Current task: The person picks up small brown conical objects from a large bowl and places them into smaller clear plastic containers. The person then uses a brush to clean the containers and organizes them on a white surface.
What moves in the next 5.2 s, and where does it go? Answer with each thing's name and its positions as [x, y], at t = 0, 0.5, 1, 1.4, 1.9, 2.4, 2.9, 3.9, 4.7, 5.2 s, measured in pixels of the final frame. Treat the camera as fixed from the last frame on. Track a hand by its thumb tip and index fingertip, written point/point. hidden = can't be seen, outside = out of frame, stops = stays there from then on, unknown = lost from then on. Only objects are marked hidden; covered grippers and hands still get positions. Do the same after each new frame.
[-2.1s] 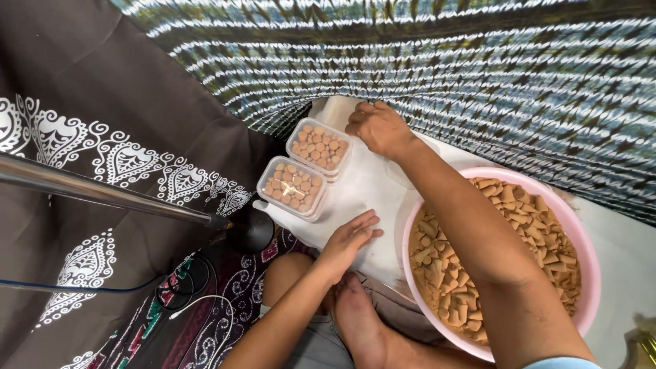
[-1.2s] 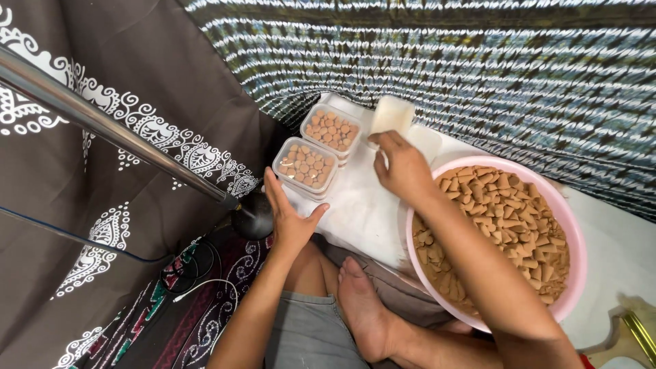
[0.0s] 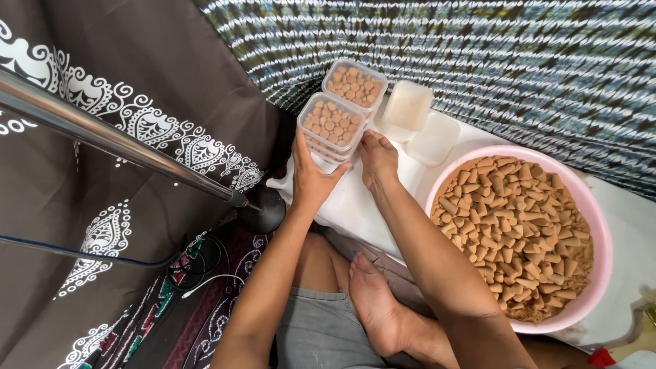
stack of clear containers filled with brown cones: [331, 128] [343, 111] [347, 103] [344, 99] stops
stack of clear containers filled with brown cones: [355, 89] [368, 72] [369, 64] [364, 63] stops
empty translucent plastic containers: [406, 110] [406, 110] [406, 110] [406, 110] [406, 110] [400, 107] [390, 141] [320, 153] [318, 145] [325, 143]
stack of translucent plastic lids: [433, 138] [433, 138] [433, 138] [433, 138] [433, 138] [433, 138] [433, 138] [420, 132] [403, 153] [366, 189]
left hand: [352, 166]/[299, 125] [362, 151]/[316, 109] [366, 143]/[322, 100] [362, 139]/[315, 98] [360, 143]/[311, 102] [352, 140]/[310, 102] [358, 188]/[324, 148] [326, 184]/[296, 151] [301, 168]/[284, 118] [295, 171]/[285, 137]
right hand: [368, 131]/[366, 130] [371, 131]/[368, 117] [373, 150]/[374, 134] [395, 155]/[394, 137] [416, 152]/[417, 119] [408, 139]/[402, 128] [393, 171]/[390, 167] [416, 150]/[430, 112] [403, 160]/[415, 125] [370, 188]/[389, 164]

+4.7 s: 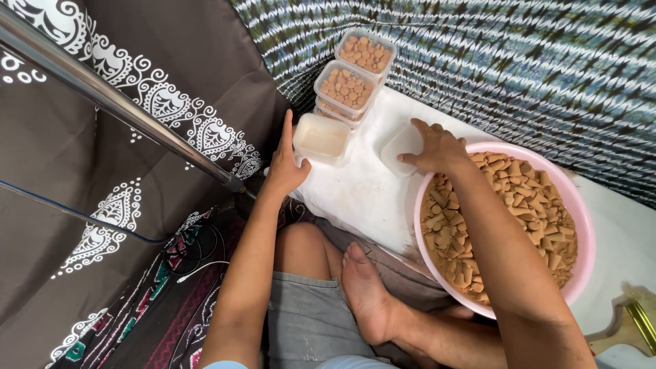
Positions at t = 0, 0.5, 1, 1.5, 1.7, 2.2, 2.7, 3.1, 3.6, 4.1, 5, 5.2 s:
stack of clear containers filled with brown cones: [344, 92] [344, 92] [344, 92] [344, 92] [344, 92] [344, 92] [344, 92] [352, 94] [358, 88] [355, 92] stops
empty translucent plastic containers: [321, 138] [327, 138] [327, 138] [327, 138] [327, 138] [327, 138] [327, 138] [327, 138] [327, 138] [332, 139] stops
stack of translucent plastic lids: [404, 149] [368, 183] [330, 190] [312, 183] stops
left hand: [304, 161]/[289, 110] [298, 164]/[289, 129] [309, 192]/[301, 183] [290, 174]/[284, 167] [291, 175]/[286, 170] [288, 172]/[286, 165] [300, 151]/[297, 131] [321, 83]/[326, 105] [333, 79]/[337, 102] [309, 109]/[309, 119] [297, 158]/[288, 137] [322, 218]/[289, 164]
right hand: [403, 156]/[416, 123] [371, 182]/[390, 160] [343, 215]/[358, 174] [317, 210]/[343, 173] [316, 210]/[344, 170] [315, 206]/[338, 170] [381, 142]/[385, 129] [375, 124]/[368, 129] [382, 115]/[377, 118] [371, 143]/[368, 142] [359, 176]/[363, 160] [342, 203]/[343, 180]

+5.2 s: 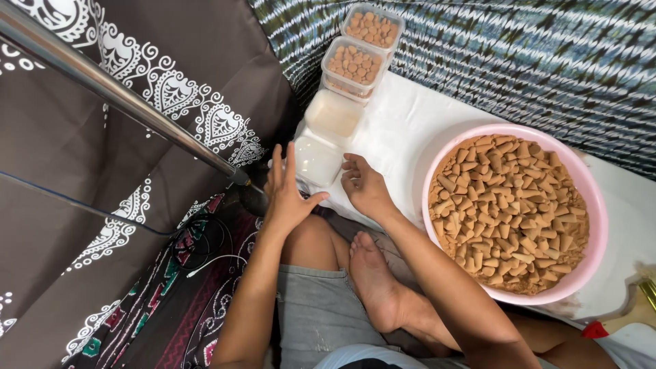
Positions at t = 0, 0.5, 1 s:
left hand: [326, 197]/[291, 143] [334, 184]/[303, 142] [353, 215]/[345, 191]
right hand: [345, 181]/[346, 158] [350, 176]/[350, 156] [439, 243]/[431, 228]

